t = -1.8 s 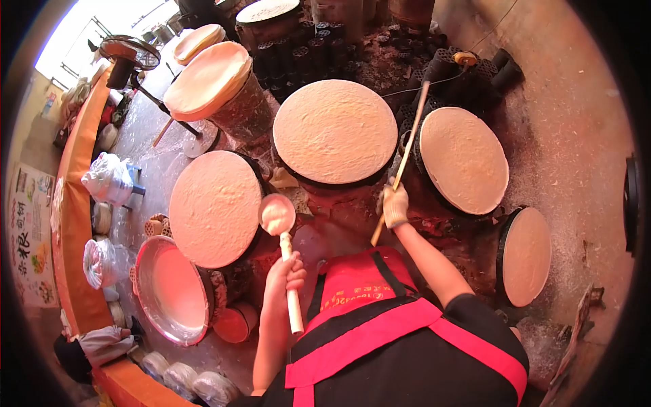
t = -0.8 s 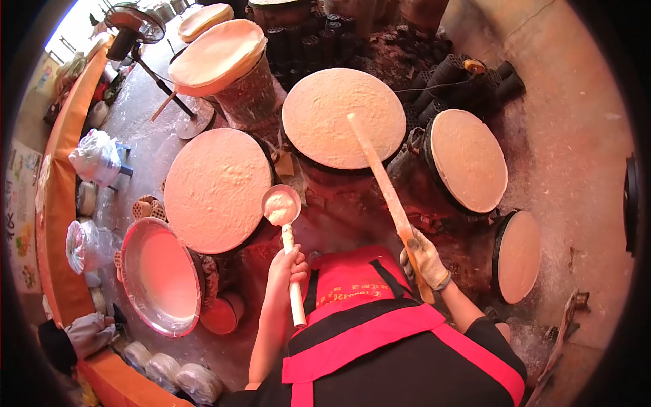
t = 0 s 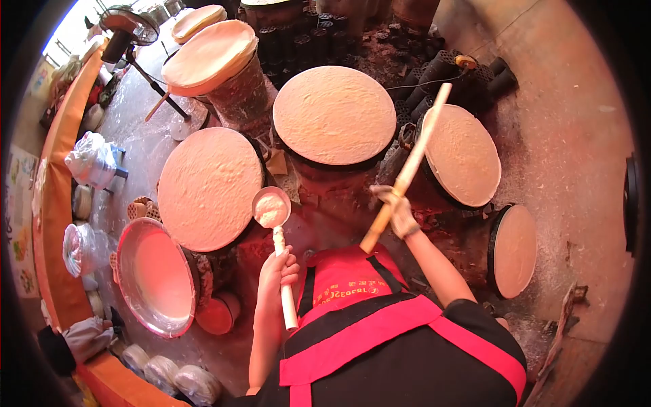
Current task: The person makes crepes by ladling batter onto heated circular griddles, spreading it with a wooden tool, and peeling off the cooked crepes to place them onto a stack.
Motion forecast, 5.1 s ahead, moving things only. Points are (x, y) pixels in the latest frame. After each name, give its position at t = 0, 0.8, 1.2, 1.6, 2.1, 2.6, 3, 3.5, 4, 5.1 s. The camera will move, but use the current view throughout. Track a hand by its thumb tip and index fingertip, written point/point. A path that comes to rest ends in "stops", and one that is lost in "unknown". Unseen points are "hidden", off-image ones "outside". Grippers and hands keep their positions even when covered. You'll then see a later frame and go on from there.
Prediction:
metal ladle with pale handle: (280, 244) (283, 238) (335, 229) (360, 242) (343, 263) (343, 263) (346, 256) (377, 266) (402, 229) (284, 306)
long flat wooden spreader: (410, 169) (390, 132) (312, 237) (350, 260) (332, 280) (330, 281) (332, 275) (368, 288) (398, 250) (303, 326)
large round thin crepe: (462, 156) (462, 156) (462, 156) (462, 156) (462, 156) (462, 156) (462, 156) (465, 163) (501, 167) (257, 32)
left hand: (286, 250)/(289, 248) (286, 244)/(291, 240) (334, 232)/(337, 240) (366, 250)/(367, 247) (350, 268)/(350, 265) (350, 268)/(349, 264) (353, 264)/(354, 260) (379, 274)/(382, 269) (400, 238)/(405, 232) (281, 316)/(283, 299)
right hand: (384, 194)/(378, 187) (371, 177)/(367, 175) (352, 244)/(349, 242) (417, 241)/(409, 231) (414, 212)/(413, 211) (416, 211)/(413, 210) (411, 229)/(410, 223) (439, 162)/(449, 147) (526, 178)/(517, 164) (297, 24)/(300, 16)

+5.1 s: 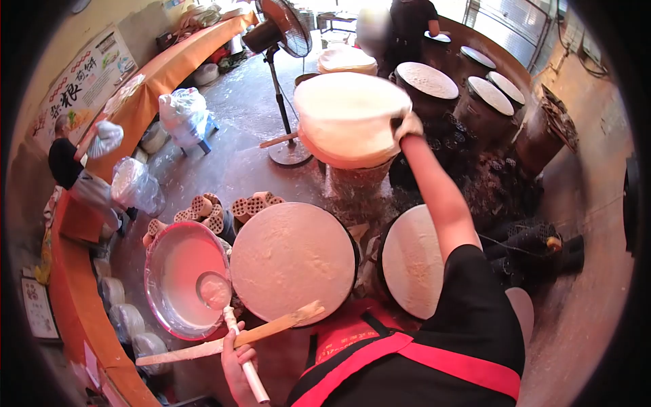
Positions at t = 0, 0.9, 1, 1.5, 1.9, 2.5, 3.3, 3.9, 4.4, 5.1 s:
metal ladle with pale handle: (231, 324) (183, 306) (170, 297) (200, 280) (161, 263) (91, 277) (373, 356) (491, 337) (521, 308) (425, 291)
long flat wooden spreader: (232, 343) (204, 282) (192, 255) (193, 272) (181, 269) (126, 266) (423, 373) (468, 374) (478, 355) (474, 336)
large round thin crepe: (352, 110) (335, 115) stops
left hand: (224, 327)/(235, 320) (182, 311)/(189, 307) (176, 302)/(179, 298) (200, 280)/(201, 281) (158, 263)/(164, 264) (90, 272)/(98, 281) (359, 356)/(362, 359) (480, 344)/(479, 340) (495, 310)/(495, 311) (423, 307)/(413, 309)
right hand: (386, 121)/(393, 113) (217, 297)/(212, 289) (216, 290)/(217, 283) (213, 293)/(205, 278) (224, 306)/(205, 287) (185, 304)/(160, 289) outside/(387, 404) (449, 387)/(457, 381) (469, 362)/(473, 357) (466, 345)/(465, 342)

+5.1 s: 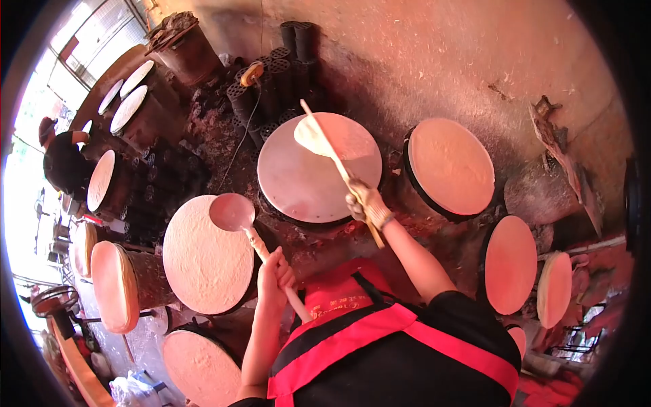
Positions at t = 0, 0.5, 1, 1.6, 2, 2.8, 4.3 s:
metal ladle with pale handle: (258, 246) (262, 257) (297, 260) (321, 277) (320, 283) (279, 278) (307, 285)
long flat wooden spreader: (343, 171) (338, 172) (336, 164) (354, 153) (352, 150) (374, 209) (349, 223)
left hand: (277, 249)/(278, 262) (280, 255)/(284, 262) (318, 254)/(313, 248) (338, 263)/(330, 260) (340, 272)/(332, 269) (301, 285)/(300, 275) (333, 292)/(328, 282)
right hand: (351, 182)/(348, 182) (353, 184)/(348, 182) (353, 170)/(344, 168) (384, 149)/(373, 152) (384, 140)/(374, 147) (418, 229)/(407, 224) (375, 230)/(364, 227)

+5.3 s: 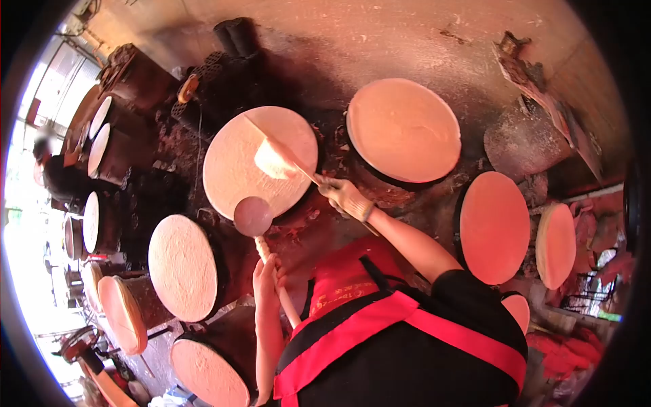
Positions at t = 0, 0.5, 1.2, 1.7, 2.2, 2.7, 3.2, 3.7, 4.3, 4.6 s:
metal ladle with pale handle: (263, 250) (265, 212) (246, 282) (310, 216) (378, 126) (458, 104) (470, 103) (438, 118) (379, 103) (328, 144)
long flat wooden spreader: (308, 173) (293, 209) (322, 152) (338, 112) (591, 155) (584, 284) (565, 290) (471, 177) (431, 134) (428, 153)
large round thin crepe: (404, 130) (404, 130) (404, 130) (407, 127) (535, 130) (575, 227) (557, 245) stops
left hand: (272, 256)/(274, 256) (271, 214)/(270, 217) (247, 286)/(251, 289) (302, 226)/(318, 221) (369, 131)/(381, 132) (450, 96)/(461, 99) (470, 106)/(467, 102) (430, 124)/(428, 123) (380, 115)/(375, 119) (337, 156)/(334, 163)
right hand: (323, 187)/(318, 182) (307, 220)/(302, 213) (356, 195)/(362, 185) (364, 129)/(365, 128) (587, 142)/(583, 136) (577, 273)/(574, 273) (558, 284)/(557, 284) (465, 202)/(465, 194) (427, 146)/(431, 143) (420, 165)/(425, 160)

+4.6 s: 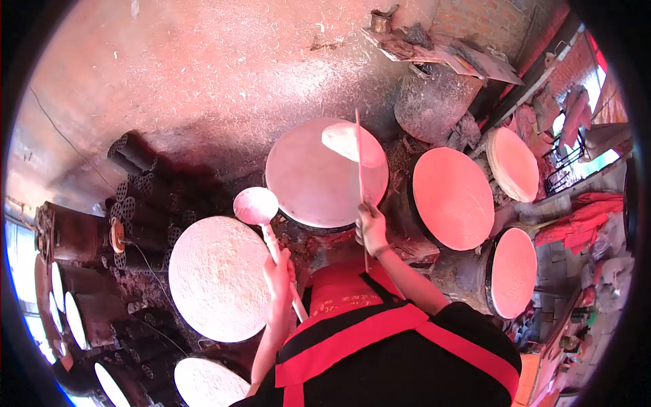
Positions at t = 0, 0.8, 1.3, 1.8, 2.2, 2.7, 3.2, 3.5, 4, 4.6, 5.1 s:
metal ladle with pale handle: (272, 242) (284, 267) (297, 271) (321, 272) (332, 280) (306, 290) (278, 350) (279, 345) (310, 317) (344, 285) (334, 276)
long flat wooden spreader: (361, 188) (337, 175) (343, 172) (350, 169) (364, 183) (379, 228) (281, 218) (342, 239) (364, 226) (376, 166) (356, 196)
left hand: (286, 248)/(287, 256) (300, 270)/(303, 272) (314, 269)/(316, 267) (340, 272)/(342, 274) (351, 283)/(351, 284) (321, 297)/(319, 292) (297, 356)/(292, 348) (298, 351)/(296, 344) (328, 323)/(326, 316) (361, 287)/(357, 283) (350, 281)/(351, 280)
right hand: (361, 205)/(362, 195) (350, 188)/(344, 183) (369, 181)/(359, 177) (383, 171)/(370, 171) (402, 185)/(388, 186) (417, 246)/(405, 241) (285, 233)/(283, 225) (347, 257)/(344, 249) (377, 243)/(369, 237) (387, 189)/(382, 176) (365, 214)/(361, 203)

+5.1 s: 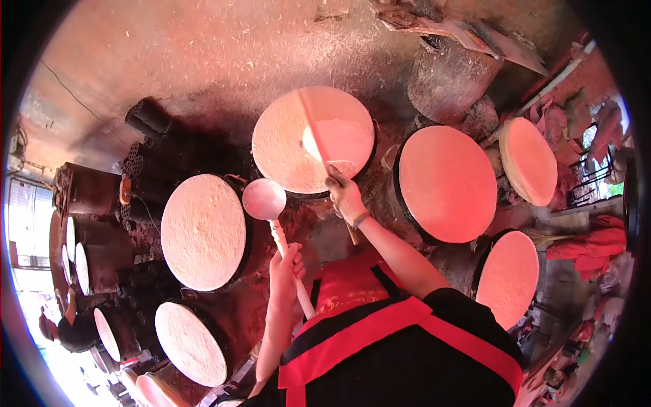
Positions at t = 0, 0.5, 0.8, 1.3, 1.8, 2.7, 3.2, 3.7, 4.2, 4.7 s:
metal ladle with pale handle: (280, 238) (277, 241) (274, 223) (290, 188) (257, 247) (456, 303) (496, 310) (500, 295) (502, 264) (493, 181)
long flat wooden spreader: (325, 163) (332, 167) (335, 184) (314, 197) (324, 198) (549, 256) (541, 238) (571, 241) (613, 218) (513, 158)
large round thin crepe: (508, 278) (508, 278) (508, 278) (508, 278) (508, 278) (508, 278) (495, 278) (522, 289) (582, 239) (540, 157)
left hand: (295, 245)/(298, 245) (286, 250)/(288, 248) (282, 228)/(283, 230) (297, 190)/(297, 192) (264, 252)/(263, 255) (446, 313)/(454, 310) (491, 319)/(494, 315) (497, 303)/(498, 301) (501, 271)/(500, 270) (496, 192)/(491, 192)
right hand: (332, 182)/(333, 171) (339, 181)/(337, 175) (355, 208)/(350, 197) (327, 217)/(324, 210) (337, 231)/(340, 219) (544, 279)/(545, 276) (540, 256)/(538, 253) (559, 272)/(557, 273) (612, 213)/(610, 208) (535, 174)/(536, 168)

